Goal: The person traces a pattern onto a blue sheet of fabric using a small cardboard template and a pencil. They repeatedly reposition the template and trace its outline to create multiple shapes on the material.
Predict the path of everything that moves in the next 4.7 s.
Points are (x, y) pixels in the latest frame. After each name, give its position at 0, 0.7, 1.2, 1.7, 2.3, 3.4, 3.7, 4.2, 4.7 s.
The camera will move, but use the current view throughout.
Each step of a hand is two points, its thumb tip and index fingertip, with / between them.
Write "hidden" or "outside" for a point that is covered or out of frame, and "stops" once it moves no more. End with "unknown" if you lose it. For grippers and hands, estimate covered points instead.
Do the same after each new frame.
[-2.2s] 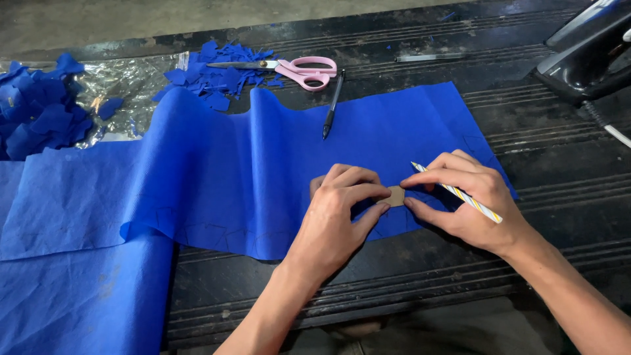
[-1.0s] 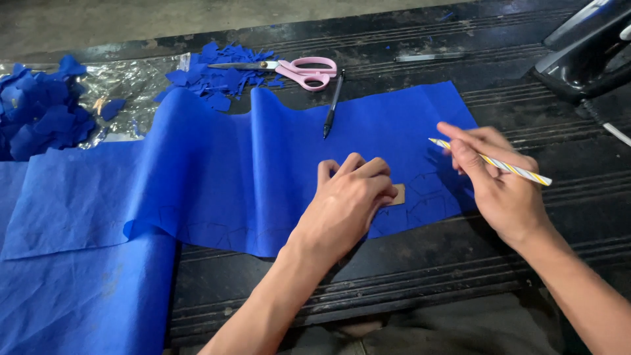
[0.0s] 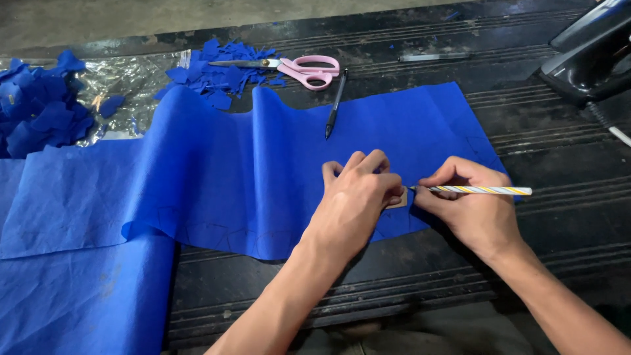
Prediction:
yellow and white striped pencil: (470, 189) (470, 193) (470, 189) (485, 180) (470, 186) (469, 198) (469, 197) (468, 196) (485, 182)
right hand: (417, 191)/(426, 192) (416, 193)/(432, 201) (417, 189)/(427, 193) (431, 177)/(433, 177) (417, 185)/(425, 187) (412, 196)/(426, 203) (413, 202)/(428, 206) (411, 200)/(422, 205) (425, 187)/(433, 175)

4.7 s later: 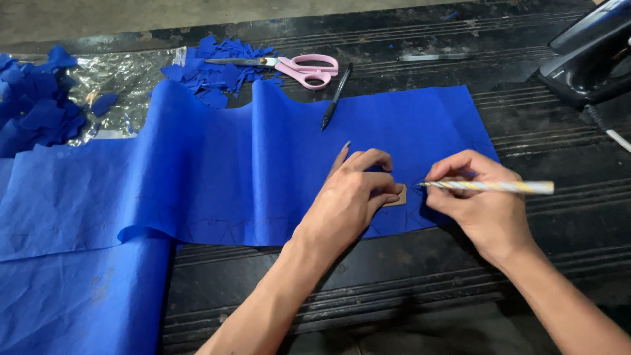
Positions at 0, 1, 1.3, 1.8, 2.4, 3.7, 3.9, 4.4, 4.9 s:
yellow and white striped pencil: (484, 185) (475, 175) (469, 175) (468, 179) (465, 191) (466, 191) (466, 188) (470, 181) (457, 206)
right hand: (424, 190)/(432, 178) (423, 189)/(430, 186) (419, 187)/(427, 184) (415, 187)/(425, 189) (416, 200)/(423, 197) (415, 205)/(422, 202) (414, 201)/(422, 198) (417, 182)/(427, 184) (404, 214)/(412, 209)

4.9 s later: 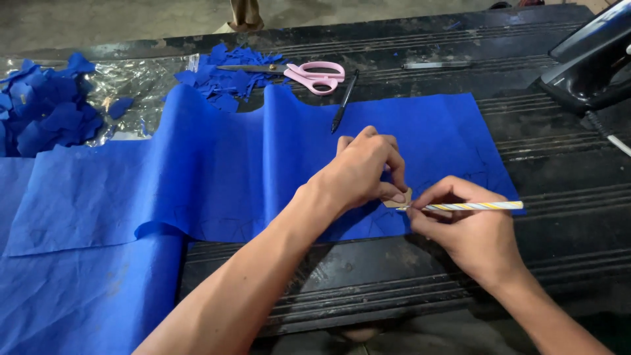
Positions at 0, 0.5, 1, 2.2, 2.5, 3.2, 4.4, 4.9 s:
yellow and white striped pencil: (460, 207) (447, 212) (449, 216) (445, 219) (457, 218) (460, 222) (506, 200) (463, 177)
left hand: (402, 201)/(402, 192) (403, 202)/(400, 194) (402, 202)/(402, 193) (401, 199)/(402, 192) (405, 201)/(402, 192) (403, 201)/(402, 192) (393, 194)/(396, 205) (409, 214)/(402, 209)
right hand: (409, 215)/(417, 209) (399, 210)/(410, 214) (404, 209)/(418, 221) (396, 214)/(405, 217) (410, 207)/(423, 220) (411, 208)/(424, 222) (454, 178)/(464, 183) (413, 185)/(416, 182)

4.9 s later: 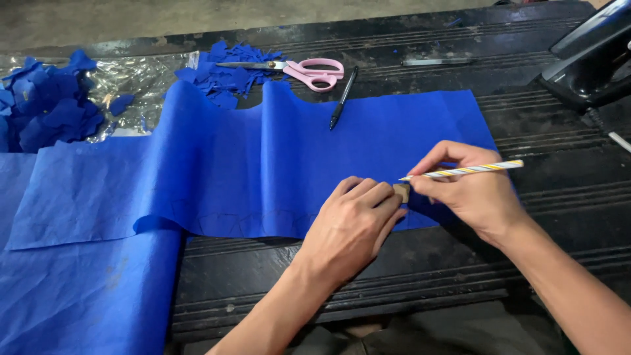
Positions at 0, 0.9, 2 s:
yellow and white striped pencil: (461, 172) (449, 183) (445, 168)
left hand: (406, 209)/(400, 203) (395, 207)/(385, 218) (394, 204)/(389, 210)
right hand: (412, 180)/(415, 177) (396, 189)/(411, 186) (399, 188)/(414, 187)

